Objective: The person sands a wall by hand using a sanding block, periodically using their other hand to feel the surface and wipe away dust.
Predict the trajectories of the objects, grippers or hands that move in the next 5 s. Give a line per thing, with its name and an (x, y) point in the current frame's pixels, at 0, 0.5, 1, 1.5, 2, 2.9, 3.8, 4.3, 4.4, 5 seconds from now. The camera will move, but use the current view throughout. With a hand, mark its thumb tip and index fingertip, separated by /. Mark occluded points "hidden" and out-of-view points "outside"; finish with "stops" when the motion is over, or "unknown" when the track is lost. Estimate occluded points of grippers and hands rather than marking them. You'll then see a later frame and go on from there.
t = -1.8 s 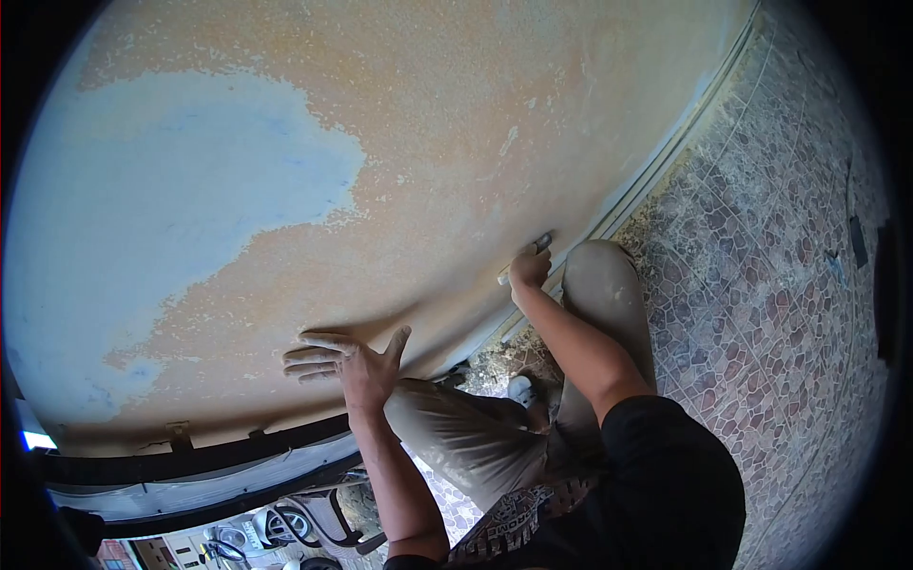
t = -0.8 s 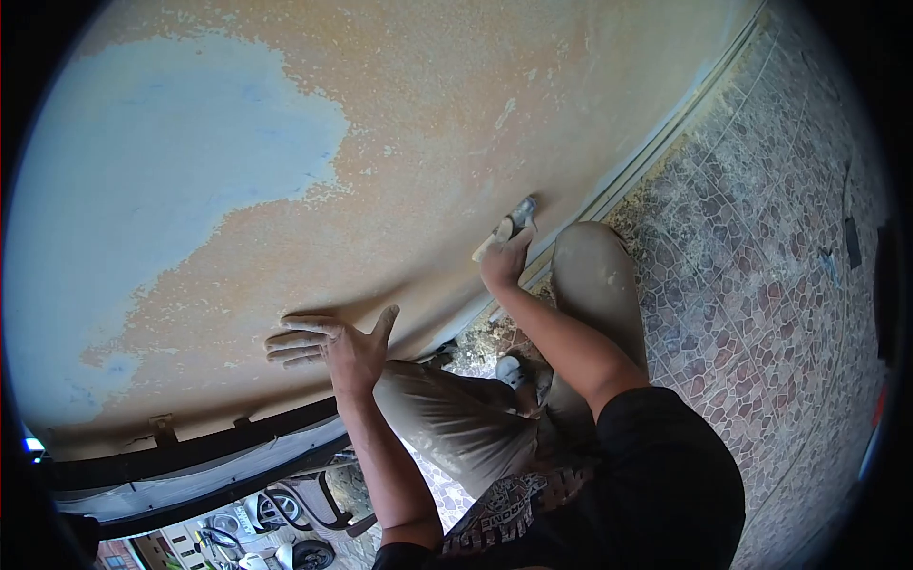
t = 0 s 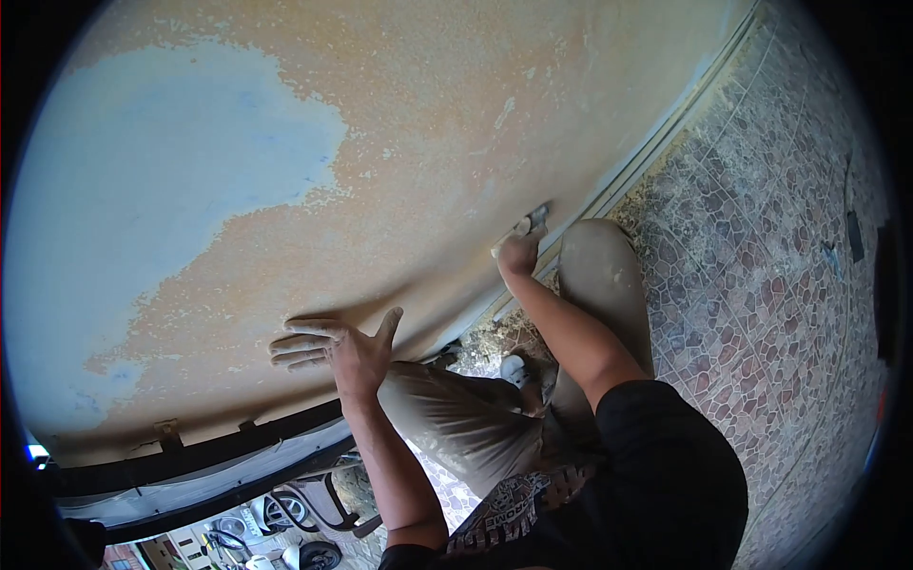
hand sanding block: (522, 228) (512, 242) (506, 219) (524, 228) (516, 238) (502, 213) (439, 261) (466, 257) (471, 251) (497, 238)
left hand: (401, 309)/(344, 333) (399, 315)/(298, 326) (402, 311)/(306, 332) (403, 309)/(315, 327) (400, 310)/(341, 330) (404, 312)/(342, 324) (405, 313)/(303, 318) (389, 333)/(327, 346) (394, 334)/(334, 344) (401, 333)/(347, 337)
right hand: (520, 221)/(538, 223) (514, 228)/(525, 236) (517, 212)/(531, 206) (522, 223)/(537, 225) (521, 226)/(532, 232) (500, 210)/(522, 198) (436, 280)/(448, 251) (458, 271)/(487, 232) (465, 267)/(486, 227) (492, 239)/(517, 232)

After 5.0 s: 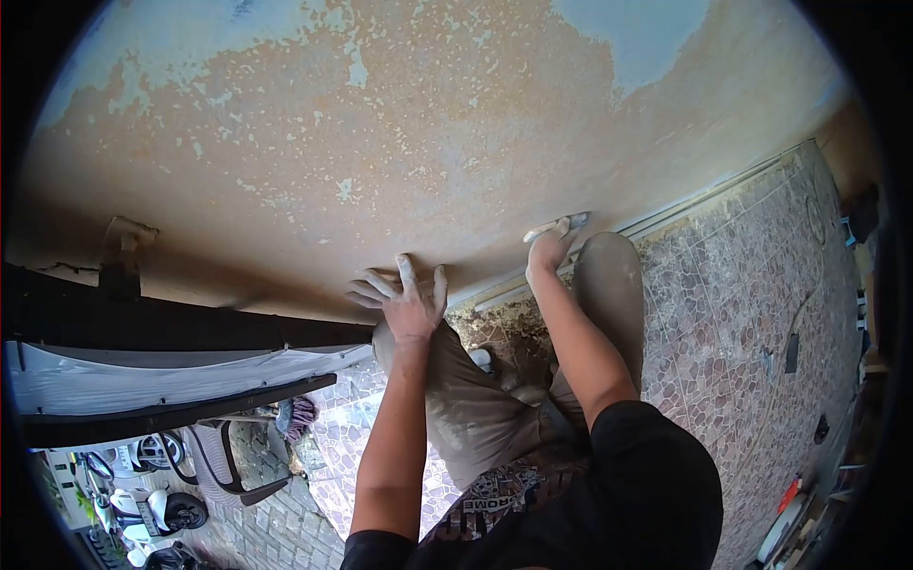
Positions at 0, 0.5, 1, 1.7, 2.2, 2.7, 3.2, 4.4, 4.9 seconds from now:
hand sanding block: (558, 227) (573, 217) (535, 236) (547, 227) (556, 224) (543, 236) (524, 248) (518, 243) (539, 224)
left hand: (440, 275)/(396, 253) (442, 273)/(388, 255) (433, 280)/(386, 257) (432, 283)/(390, 256) (431, 282)/(396, 255) (427, 279)/(390, 255) stops
right hand: (561, 224)/(571, 230) (571, 211)/(596, 218) (528, 236)/(556, 230) (555, 217)/(569, 220) (564, 215)/(583, 217) (550, 227)/(578, 224) (534, 238)/(554, 240) (533, 235)/(549, 242) (545, 222)/(573, 211)

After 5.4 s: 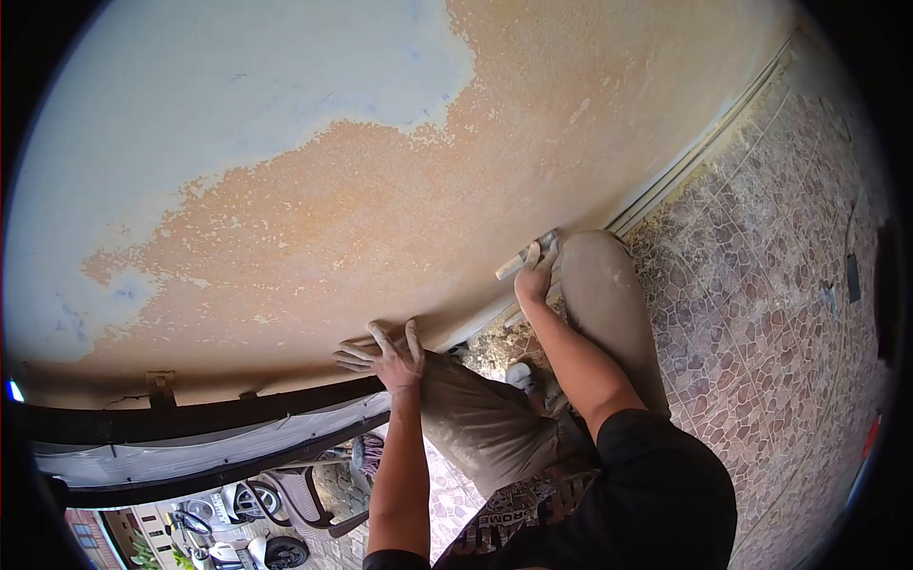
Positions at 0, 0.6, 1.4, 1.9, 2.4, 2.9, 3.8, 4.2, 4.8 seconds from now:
hand sanding block: (526, 255) (483, 280) (500, 271) (531, 262) (511, 271) (512, 267) (522, 265) (511, 271) (502, 278)
right hand: (531, 244)/(560, 236) (492, 272)/(513, 264) (505, 264)/(521, 259) (531, 257)/(528, 259) (512, 265)/(516, 266) (516, 259)/(525, 264) (528, 256)/(534, 263) (515, 263)/(523, 266) (506, 267)/(521, 265)

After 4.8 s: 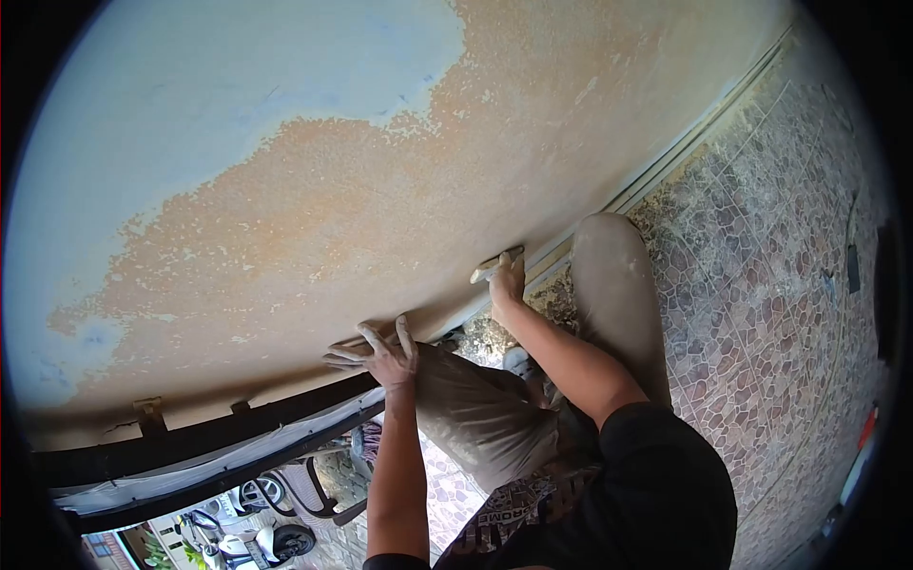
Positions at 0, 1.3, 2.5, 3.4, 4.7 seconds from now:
hand sanding block: (498, 264) (504, 254) (534, 227) (522, 229) (510, 256)
right hand: (502, 253)/(518, 249) (509, 246)/(520, 242) (537, 224)/(552, 213) (516, 233)/(543, 220) (500, 249)/(520, 242)

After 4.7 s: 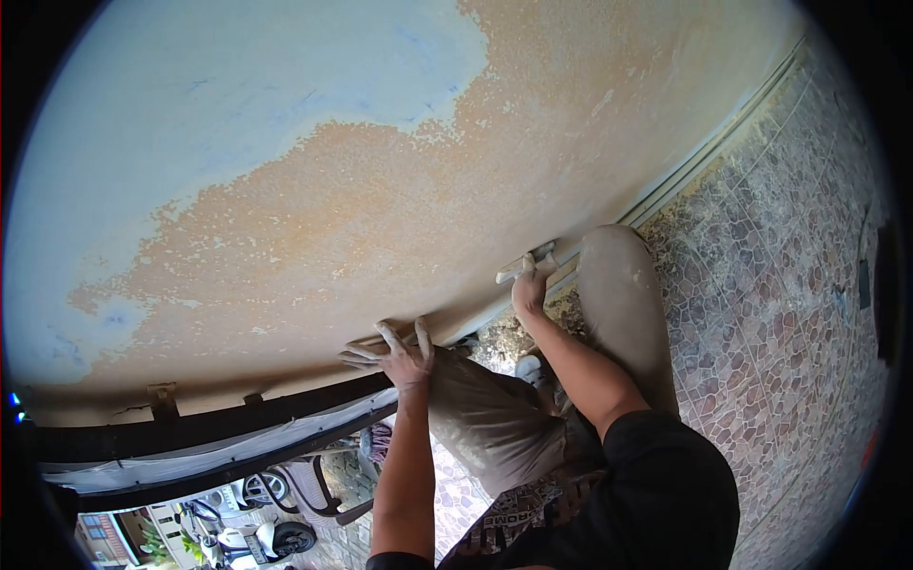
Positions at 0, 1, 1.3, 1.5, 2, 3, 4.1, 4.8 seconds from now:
hand sanding block: (526, 264) (502, 242) (520, 243) (516, 247) (530, 256) (483, 264) (515, 259) (523, 269)
right hand: (517, 257)/(537, 250) (485, 261)/(522, 229) (504, 256)/(537, 235) (508, 251)/(544, 231) (528, 252)/(559, 241) (478, 271)/(520, 241) (516, 257)/(544, 242) (525, 259)/(553, 254)

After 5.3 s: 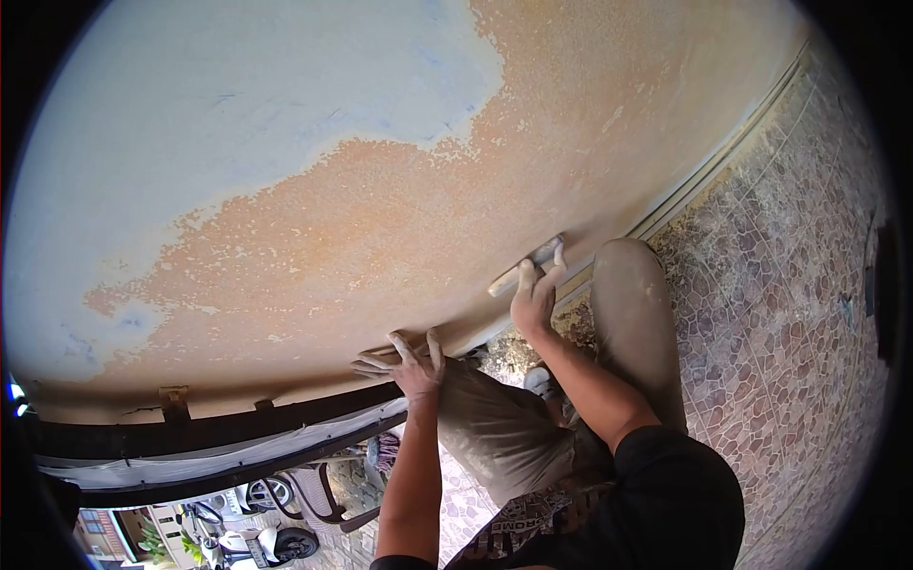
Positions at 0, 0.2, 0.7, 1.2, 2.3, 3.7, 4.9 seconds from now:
right hand: (523, 262)/(556, 247) (504, 270)/(541, 242) (533, 268)/(566, 254) (534, 271)/(564, 260) (533, 271)/(556, 266) (511, 275)/(546, 249) (527, 269)/(559, 251)

